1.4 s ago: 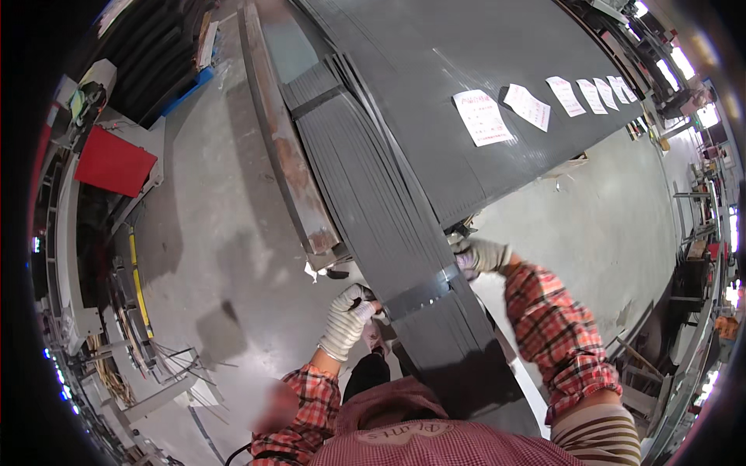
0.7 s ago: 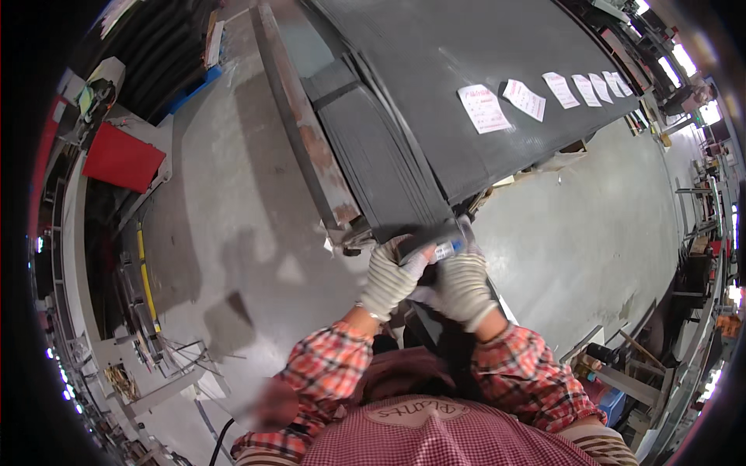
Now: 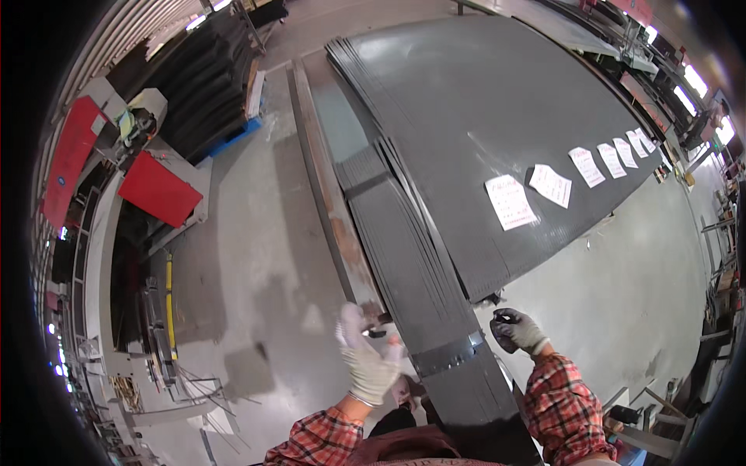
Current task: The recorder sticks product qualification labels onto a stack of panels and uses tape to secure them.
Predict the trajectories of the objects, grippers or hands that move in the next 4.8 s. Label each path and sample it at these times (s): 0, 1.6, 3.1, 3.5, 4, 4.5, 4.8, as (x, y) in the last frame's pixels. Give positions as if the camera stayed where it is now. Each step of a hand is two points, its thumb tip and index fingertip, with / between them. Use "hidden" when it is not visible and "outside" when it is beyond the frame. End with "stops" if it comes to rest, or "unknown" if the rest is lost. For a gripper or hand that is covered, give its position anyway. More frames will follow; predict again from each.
thick bundle of dark gray strips: (445, 349) (457, 389) (456, 400) (450, 390) (449, 390) (446, 392) (434, 391)
roll of black tape: (504, 331) (519, 309) (515, 226) stops
left hand: (403, 330)/(381, 300) (427, 366)/(404, 342) (424, 367)/(426, 360) (416, 353)/(422, 340) (411, 352)/(423, 350) (415, 354)/(417, 349) (362, 338)/(424, 328)
right hand: (497, 324)/(493, 318) (510, 312)/(518, 284) (467, 366)/(461, 329) (464, 384)/(454, 338) (463, 370)/(460, 333) (461, 373)/(471, 327) (437, 439)/(489, 357)

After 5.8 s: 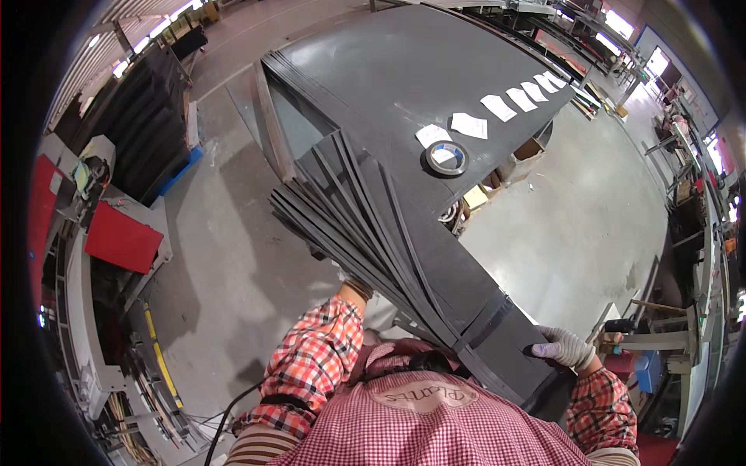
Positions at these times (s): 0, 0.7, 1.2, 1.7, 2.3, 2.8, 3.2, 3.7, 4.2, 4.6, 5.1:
thick bundle of dark gray strips: (466, 315) (460, 316) (449, 286) (445, 283) (462, 305) (461, 310) (465, 318) (465, 319) (469, 320) (472, 311) (476, 309)
left hand: (358, 228)/(380, 226) (432, 289)/(388, 294) (397, 241)/(355, 248) (367, 194)/(322, 186) (427, 289)/(393, 293) (426, 301)/(398, 312) (423, 299)/(389, 301) (435, 298)/(397, 304) (435, 303)/(404, 306) (431, 306)/(407, 300) (449, 340)/(458, 326)
right hand: (532, 352)/(522, 335) (456, 297)/(462, 258) (439, 319)/(440, 282) (439, 318)/(438, 283) (458, 267)/(458, 252) (456, 265)/(451, 254) (455, 270)/(453, 255) (453, 274)/(450, 254) (451, 274)/(448, 254) (468, 359)/(477, 329) (460, 352)/(473, 335)

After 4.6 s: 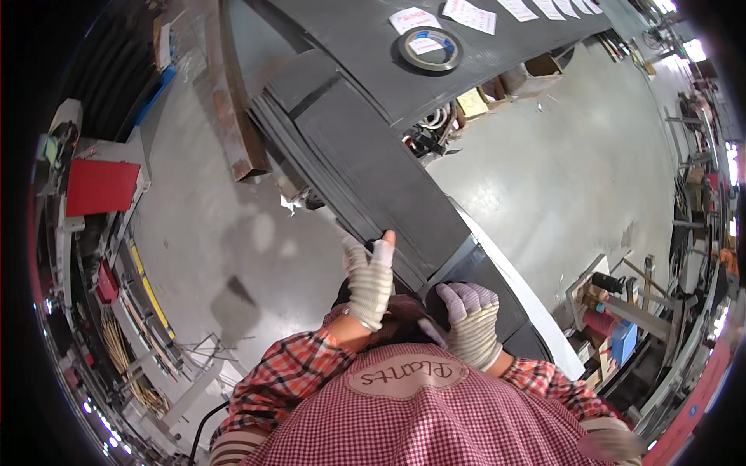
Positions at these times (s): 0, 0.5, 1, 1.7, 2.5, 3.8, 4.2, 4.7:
thick bundle of dark gray strips: (443, 259) (442, 246) (448, 236) (441, 245) (456, 251) (462, 266) (461, 264) (456, 262)
roll of black tape: (430, 49) (430, 49) (430, 49) (430, 49) (430, 49) (430, 49) (430, 49) (465, 70)
left hand: (390, 246)/(363, 231) (410, 292)/(422, 277) (399, 300)/(420, 271) (375, 212)/(336, 205) (371, 206)/(343, 198) (364, 179)/(342, 184) (347, 173)/(306, 171) (322, 163)/(312, 164)
right hand: (429, 322)/(444, 289) (421, 308)/(438, 294) (421, 315)/(438, 295) (400, 192)/(396, 163) (406, 203)/(407, 170) (405, 192)/(411, 154) (445, 96)/(460, 65) (437, 97)/(465, 52)

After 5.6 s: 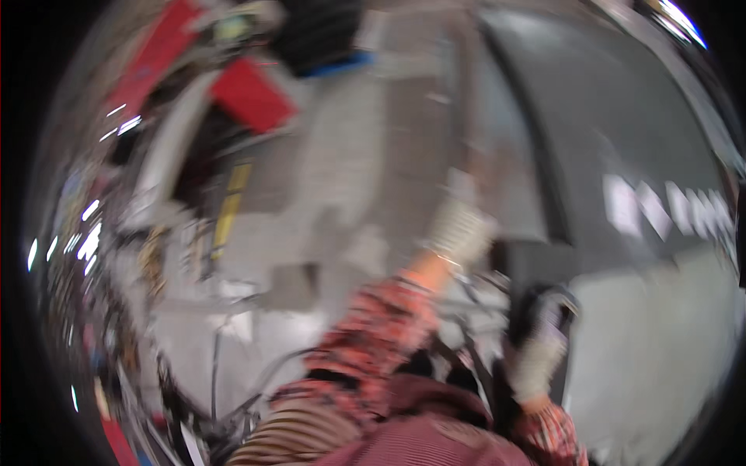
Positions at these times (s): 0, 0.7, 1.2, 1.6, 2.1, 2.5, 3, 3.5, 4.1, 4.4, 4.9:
thick bundle of dark gray strips: (530, 361) (530, 361) (530, 361) (530, 361) (530, 361) (530, 361) (530, 361) (530, 361) (530, 361) (530, 361) (528, 341)
roll of black tape: (554, 312) (578, 319) (568, 334) (561, 336) (576, 291) (572, 298) (539, 297) (521, 278) (591, 357) (577, 382) (581, 414)
long rusty metal bar: (472, 134) (486, 145) (486, 145) (486, 145) (486, 145) (486, 145) (486, 145) (486, 145) (490, 101) (520, 94) (515, 93)
left hand: (472, 232)/(479, 211) (512, 301)/(509, 302) (532, 328)/(536, 289) (532, 345)/(531, 340) (486, 295)/(478, 295) (495, 295)/(504, 300) (535, 300)/(534, 296) (543, 314)/(541, 269) (498, 191)/(483, 159) (543, 164)/(512, 141) (483, 264)/(507, 264)
right hand: (514, 336)/(548, 298) (569, 341)/(595, 303) (550, 368)/(573, 332) (540, 375)/(555, 334) (568, 292)/(574, 286) (565, 283)/(554, 287) (504, 323)/(561, 279) (574, 301)/(574, 291) (625, 351)/(610, 335) (565, 398)/(576, 369) (529, 451)/(566, 409)

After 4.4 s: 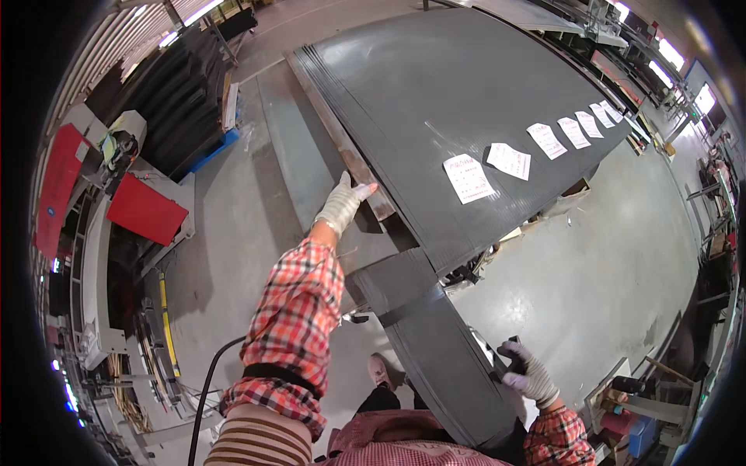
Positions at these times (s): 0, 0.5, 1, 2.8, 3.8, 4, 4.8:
thick bundle of dark gray strips: (455, 384) (423, 354) (355, 272) (305, 146) stops
roll of black tape: (513, 359) (531, 387) (478, 378) (476, 295) hidden hidden (518, 302)
thin bundle of dark gray strips: (367, 134) (367, 134) (367, 134) (367, 134) (367, 134) (385, 170) (416, 192)
left hand: (376, 185)/(348, 175) (342, 304)/(374, 292) (335, 249)/(326, 239) (435, 203)/(418, 175) (442, 255)/(414, 248) (450, 262)/(426, 260) (400, 244)/(377, 234)
right hand: (505, 380)/(508, 347) (496, 440)/(513, 388) (417, 408)/(456, 365) (484, 253)/(472, 259) (491, 259)/(488, 244) (484, 272)/(481, 254) (469, 348)/(488, 294)

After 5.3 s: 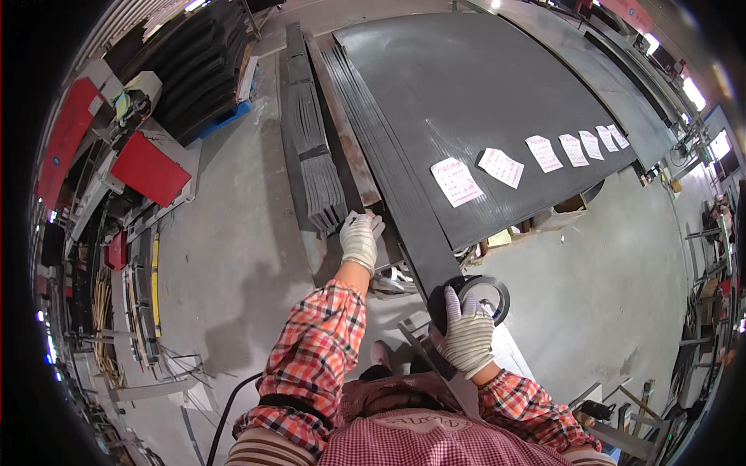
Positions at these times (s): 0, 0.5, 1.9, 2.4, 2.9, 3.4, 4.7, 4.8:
roll of black tape: (483, 302) (483, 301) (486, 301) (488, 301) (496, 288) (491, 250) (435, 266) (435, 264)
long rusty metal bar: (339, 116) (339, 116) (334, 108) (334, 116) (364, 139) stops
thin bundle of dark gray strips: (390, 172) (388, 167) (394, 166) (396, 172) (400, 179) (403, 188) stops
narrow dark offcut strip: (366, 214) (356, 238) (358, 71) (359, 93) stops
left hand: (366, 211)/(364, 207) (369, 232)/(356, 230) (344, 131)/(345, 133) (345, 143)/(331, 141) (394, 225)/(369, 209) (404, 298)/(402, 299) (459, 287)/(449, 256) (465, 289)/(450, 255)
right hand: (434, 329)/(453, 288) (435, 328)/(454, 287) (433, 324)/(457, 289) (436, 322)/(459, 287) (446, 325)/(477, 280) (482, 266)/(480, 255) (470, 280)/(470, 269) (471, 273)/(471, 270)

